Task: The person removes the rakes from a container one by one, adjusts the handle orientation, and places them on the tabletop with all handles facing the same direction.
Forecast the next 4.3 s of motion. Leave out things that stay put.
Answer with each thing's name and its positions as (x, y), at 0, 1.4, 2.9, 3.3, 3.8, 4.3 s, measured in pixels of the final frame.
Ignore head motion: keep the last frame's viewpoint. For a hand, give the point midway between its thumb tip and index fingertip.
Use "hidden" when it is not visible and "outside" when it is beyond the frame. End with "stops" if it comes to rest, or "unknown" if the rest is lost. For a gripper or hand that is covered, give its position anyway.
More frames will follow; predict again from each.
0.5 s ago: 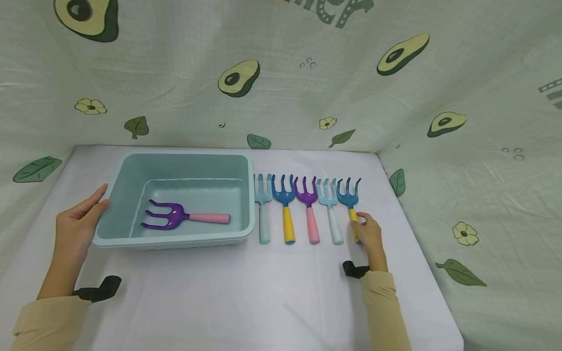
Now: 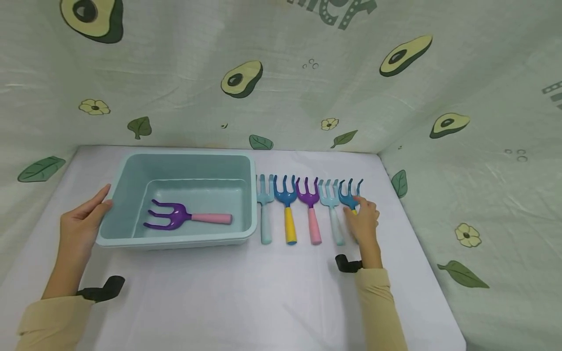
left hand: (101, 194) (98, 199) (98, 202) stops
right hand: (353, 202) (215, 185) (200, 221) (200, 221) (197, 222) (190, 217)

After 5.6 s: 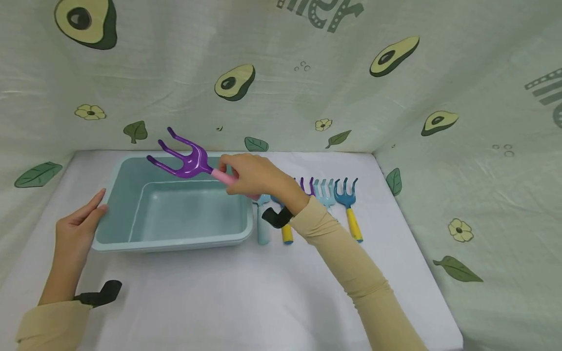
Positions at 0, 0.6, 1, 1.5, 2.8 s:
purple rake with pink handle: (209, 170) (286, 165) (340, 179) (370, 195) hidden
right hand: (224, 183) (296, 181) (347, 192) (377, 208) unknown

